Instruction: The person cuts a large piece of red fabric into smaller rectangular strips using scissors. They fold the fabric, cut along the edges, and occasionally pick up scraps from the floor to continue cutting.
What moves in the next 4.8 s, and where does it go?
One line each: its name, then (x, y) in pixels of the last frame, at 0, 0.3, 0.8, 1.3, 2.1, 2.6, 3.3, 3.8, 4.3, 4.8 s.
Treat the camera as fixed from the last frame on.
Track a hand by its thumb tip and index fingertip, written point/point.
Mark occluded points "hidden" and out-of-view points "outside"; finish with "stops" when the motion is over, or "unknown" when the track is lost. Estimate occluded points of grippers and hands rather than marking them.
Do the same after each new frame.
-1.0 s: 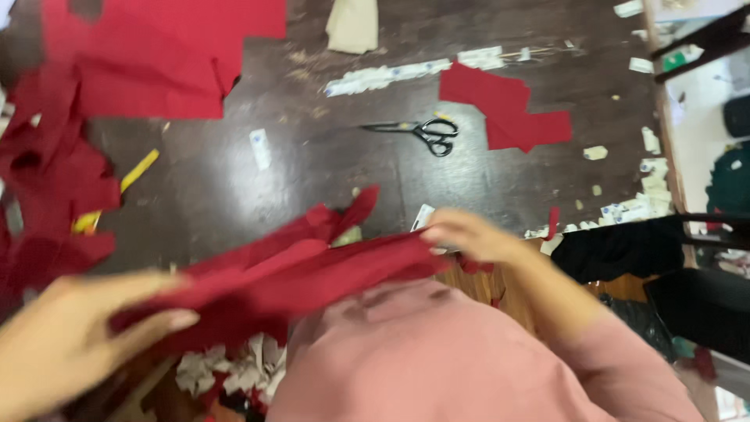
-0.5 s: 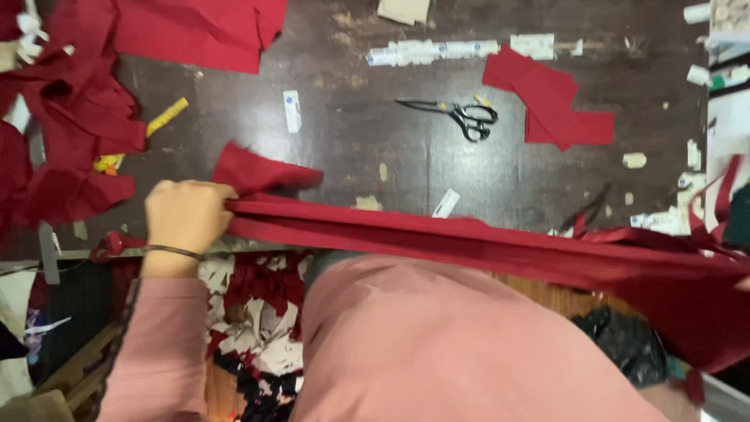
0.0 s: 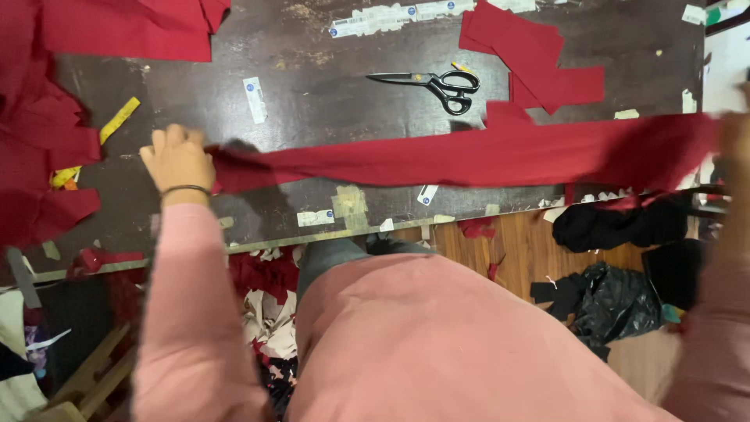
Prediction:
long wide red fabric strip: (463, 158) (440, 160) (402, 168) (359, 189) (313, 199) outside outside stops
narrow ragged red fabric scrap: hidden hidden hidden hidden hidden hidden (3, 208) (25, 159) (2, 91) (289, 201)
large irregular red fabric piece: (35, 123) (35, 123) (35, 123) (35, 123) (35, 123) (35, 123) (35, 123) (35, 123) outside outside
yellow measuring tape: (70, 175) (70, 175) (70, 175) (70, 175) (70, 175) (70, 175) (70, 175) (8, 183) (45, 183) (45, 183)
left hand: (204, 163)/(196, 139) (223, 180)/(199, 177) (185, 197)/(174, 203) (160, 217)/(136, 215) (334, 282)/(311, 259) (391, 393)/(399, 384) (1, 221)/outside (20, 236)/(15, 241) outside outside
right hand: (705, 100)/(696, 95) (527, 185)/(536, 172) (500, 194)/(509, 174) (489, 194)/(493, 182) (329, 199)/(306, 193) outside (267, 68)/(269, 51) (69, 129)/(89, 104) (15, 74)/(4, 62) (309, 145)/(309, 136)

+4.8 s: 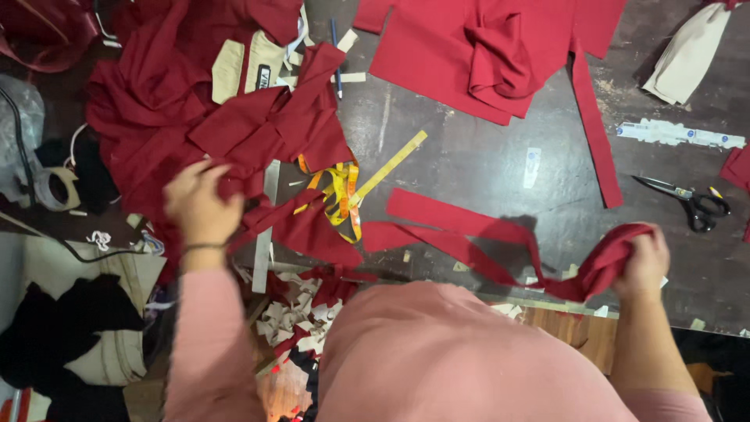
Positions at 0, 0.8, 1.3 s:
narrow ragged red fabric scrap: (574, 275) (544, 255) (673, 306)
large irregular red fabric piece: (252, 147) (236, 99) (315, 194)
left hand: (233, 196)/(229, 168) (258, 12)/outside (456, 152)/(454, 146)
right hand: (630, 238)/(635, 230) (568, 248)/(562, 239) (710, 294)/(715, 286)

